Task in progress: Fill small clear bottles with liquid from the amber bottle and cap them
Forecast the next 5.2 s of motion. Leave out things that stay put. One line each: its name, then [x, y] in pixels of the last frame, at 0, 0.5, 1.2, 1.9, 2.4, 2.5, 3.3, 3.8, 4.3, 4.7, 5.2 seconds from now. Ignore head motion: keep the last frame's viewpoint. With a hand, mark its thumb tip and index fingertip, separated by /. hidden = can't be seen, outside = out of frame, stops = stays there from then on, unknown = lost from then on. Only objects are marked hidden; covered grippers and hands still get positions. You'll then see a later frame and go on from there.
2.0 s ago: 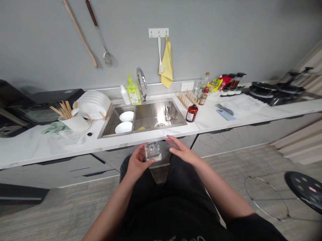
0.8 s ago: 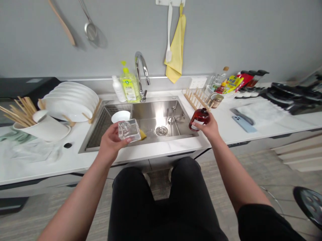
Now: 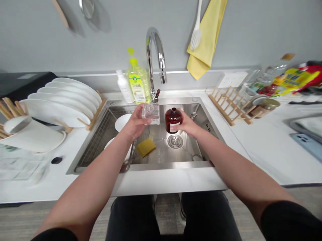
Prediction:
clear square bottle: [151, 114] [153, 118] [156, 120] stops
amber bottle with white label: [174, 120] [171, 124] [172, 125] [172, 125] [171, 127] stops
left hand: [153, 122]/[149, 107] [155, 127]/[153, 113] [157, 128]/[155, 114] [158, 130]/[155, 115] stops
right hand: [170, 130]/[171, 112] [168, 135]/[167, 118] [168, 134]/[167, 118] [169, 135]/[168, 121] [170, 136]/[167, 124] [170, 137]/[167, 124] stops

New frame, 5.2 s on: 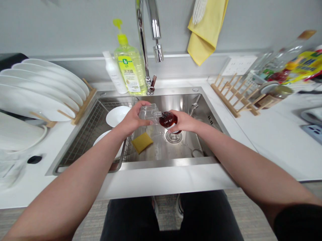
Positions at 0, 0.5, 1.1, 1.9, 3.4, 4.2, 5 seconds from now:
left hand: [154, 124]/[149, 106] [154, 124]/[150, 106] [154, 124]/[150, 106] [154, 124]/[149, 104] [155, 122]/[150, 101] [155, 121]/[151, 101] [155, 121]/[149, 96]

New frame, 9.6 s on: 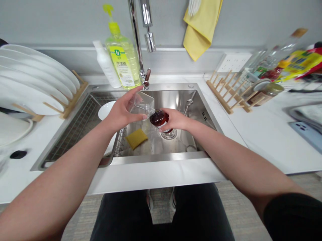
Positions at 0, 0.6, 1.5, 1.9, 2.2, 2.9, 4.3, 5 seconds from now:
clear square bottle: [143, 105] [143, 104] [143, 101] [143, 97] [145, 94] [150, 86] [154, 83] [156, 82]
amber bottle with white label: [159, 120] [159, 121] [158, 119] [159, 117] [159, 116] [159, 115] stops
left hand: [148, 119]/[143, 88] [147, 119]/[143, 88] [146, 116]/[145, 82] [146, 113]/[147, 78] [148, 109]/[148, 75] [157, 104]/[157, 69] [160, 101]/[160, 67] [161, 100]/[162, 66]
right hand: [160, 132]/[156, 118] [159, 132]/[156, 118] [157, 131]/[153, 115] [157, 130]/[154, 114] [156, 128]/[153, 111] [156, 126]/[153, 108] stops

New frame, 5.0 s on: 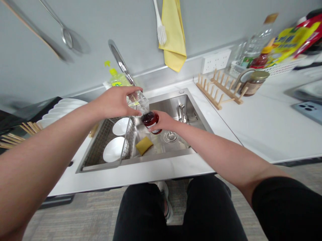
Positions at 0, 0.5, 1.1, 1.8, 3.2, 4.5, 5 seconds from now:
clear square bottle: [138, 102] [139, 101] [140, 101] [141, 101] [135, 105] [125, 151] [127, 151]
amber bottle with white label: [151, 122] [151, 121] [151, 121] [152, 121] [152, 120] [187, 130] [247, 125]
left hand: [142, 114]/[141, 90] [143, 113]/[143, 90] [144, 112]/[143, 90] [144, 112]/[144, 90] [139, 115]/[134, 96] [129, 157]/[118, 146] [130, 157]/[120, 146]
right hand: [149, 131]/[147, 118] [148, 131]/[147, 117] [149, 131]/[146, 118] [149, 130]/[147, 117] [149, 130]/[146, 115] [174, 143]/[183, 120] [234, 131]/[247, 116]

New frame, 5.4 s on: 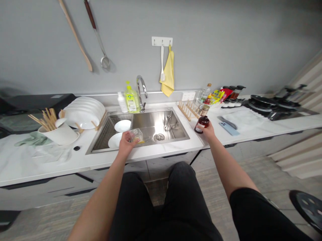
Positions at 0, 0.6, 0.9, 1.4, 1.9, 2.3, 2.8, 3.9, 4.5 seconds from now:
clear square bottle: [135, 137] [144, 139] [147, 141] [147, 143] [146, 145] [158, 157] [158, 168] [162, 171] [155, 181]
white pump cap with tube: hidden hidden hidden [63, 156] [91, 157] [136, 162] [146, 171] [153, 166] [149, 174]
left hand: [139, 139]/[131, 133] [143, 144]/[138, 134] [146, 148]/[142, 137] [69, 158]/[58, 157] [89, 160]/[86, 158] [138, 161]/[137, 157] [149, 173]/[153, 168] [141, 176]/[144, 158] [157, 184]/[147, 160]
right hand: [196, 125]/[202, 120] [147, 147]/[149, 131] [146, 149]/[148, 139] [147, 150]/[148, 142] [146, 153]/[148, 142] [155, 166]/[158, 149] [153, 178]/[153, 158] [157, 182]/[161, 160] [154, 197]/[156, 168]

